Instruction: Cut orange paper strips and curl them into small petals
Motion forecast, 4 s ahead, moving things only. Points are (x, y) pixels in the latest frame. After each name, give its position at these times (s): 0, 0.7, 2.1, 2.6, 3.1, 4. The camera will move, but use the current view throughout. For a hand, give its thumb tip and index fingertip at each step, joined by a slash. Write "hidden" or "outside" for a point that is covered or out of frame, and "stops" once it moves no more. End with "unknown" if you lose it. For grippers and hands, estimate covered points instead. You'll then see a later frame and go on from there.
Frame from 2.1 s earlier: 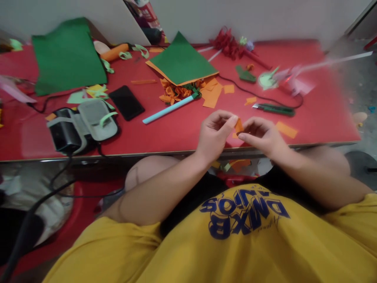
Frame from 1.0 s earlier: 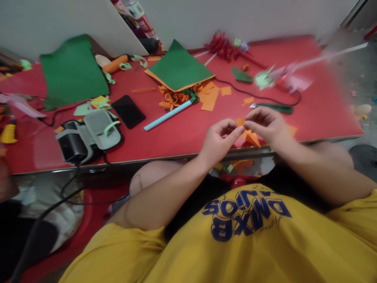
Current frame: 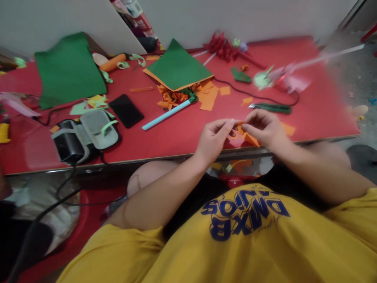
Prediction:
left hand: (240, 119)/(240, 127) (247, 127)/(240, 130) (247, 131)/(239, 131) (245, 130)/(238, 131) (243, 130)/(237, 134) (243, 132)/(238, 135)
right hand: (235, 129)/(245, 126) (235, 131)/(245, 127) (235, 133)/(242, 132) (234, 134)/(241, 132) (233, 137)/(241, 132) (240, 131)/(242, 132)

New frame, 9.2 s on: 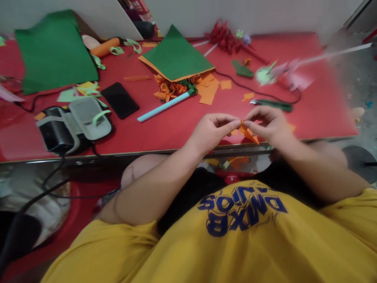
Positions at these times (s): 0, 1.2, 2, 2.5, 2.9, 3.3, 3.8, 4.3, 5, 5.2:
left hand: (248, 123)/(241, 125) (247, 125)/(241, 126) (248, 121)/(240, 124) (248, 121)/(239, 126) (245, 120)/(241, 127) (243, 120)/(237, 121) (240, 122)/(234, 123) (240, 122)/(238, 122) (244, 120)/(238, 124) (247, 118)/(240, 127)

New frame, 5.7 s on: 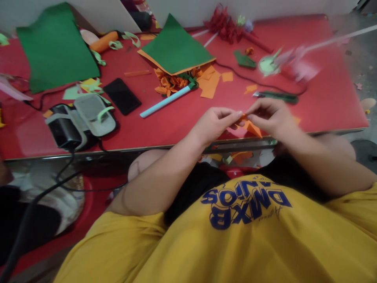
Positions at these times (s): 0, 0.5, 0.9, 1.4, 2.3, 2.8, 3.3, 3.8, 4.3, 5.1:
left hand: (249, 111)/(244, 121) (250, 114)/(243, 123) (251, 116)/(243, 121) (250, 115)/(242, 121) (243, 115)/(242, 122) (246, 117)/(241, 123) (240, 113)/(240, 113) (244, 118)/(241, 119) (250, 117)/(240, 118) (249, 116)/(241, 117)
right hand: (240, 120)/(246, 117) (238, 118)/(247, 117) (237, 121)/(247, 117) (237, 121)/(245, 118) (239, 120)/(247, 119) (242, 122)/(247, 122) (241, 116)/(248, 115) (241, 116)/(249, 112) (248, 118)/(246, 119) (238, 122)/(251, 114)

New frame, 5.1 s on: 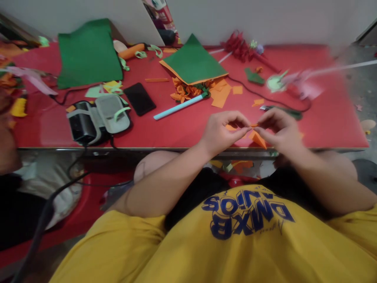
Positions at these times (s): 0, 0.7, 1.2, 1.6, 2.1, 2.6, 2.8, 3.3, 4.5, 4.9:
small orange paper strip: (254, 127) (253, 126) (253, 123) (252, 124) (252, 123) (253, 126) (254, 125) (256, 122) (235, 113) (235, 113)
left hand: (257, 128)/(249, 128) (254, 129)/(249, 128) (255, 127)/(251, 126) (254, 127)/(250, 126) (256, 127)/(247, 125) (255, 131)/(248, 123) (257, 127)/(253, 125) (256, 126)/(254, 124) (233, 110)/(235, 107) (242, 127)/(242, 130)
right hand: (247, 133)/(258, 126) (248, 130)/(253, 126) (250, 128)/(253, 123) (250, 127)/(253, 124) (249, 128)/(255, 124) (250, 128)/(255, 122) (249, 130)/(254, 124) (248, 130)/(255, 123) (265, 114)/(261, 115) (247, 129)/(248, 128)

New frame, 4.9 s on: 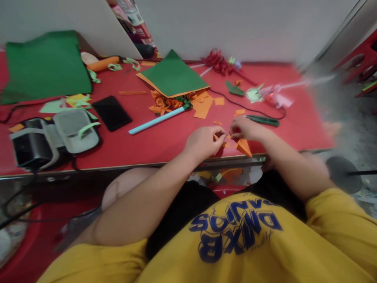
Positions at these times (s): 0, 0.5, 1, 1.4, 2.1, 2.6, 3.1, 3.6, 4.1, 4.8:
small orange paper scrap: hidden hidden hidden (237, 132) (233, 119) (230, 123) (230, 124) (231, 126) hidden hidden
folded orange paper triangle: (244, 147) (244, 147) (244, 147) (247, 150) (232, 138) (232, 138) (232, 138) (232, 138) (232, 138) (232, 132)
left hand: (225, 136)/(226, 139) (226, 136)/(226, 138) (237, 148)/(242, 147) (242, 158)/(249, 154) (229, 124)/(231, 122) (232, 123)/(230, 121) (232, 123)/(232, 127) (238, 132)/(238, 125) (200, 108)/(195, 96) (222, 149)/(218, 148)
right hand: (231, 137)/(232, 137) (235, 136)/(233, 136) (237, 138)/(231, 132) (238, 133)/(232, 132) (232, 127)/(237, 112) (228, 129)/(233, 117) (228, 127)/(236, 122) (231, 130)/(234, 120) (252, 110)/(250, 109) (238, 138)/(235, 130)

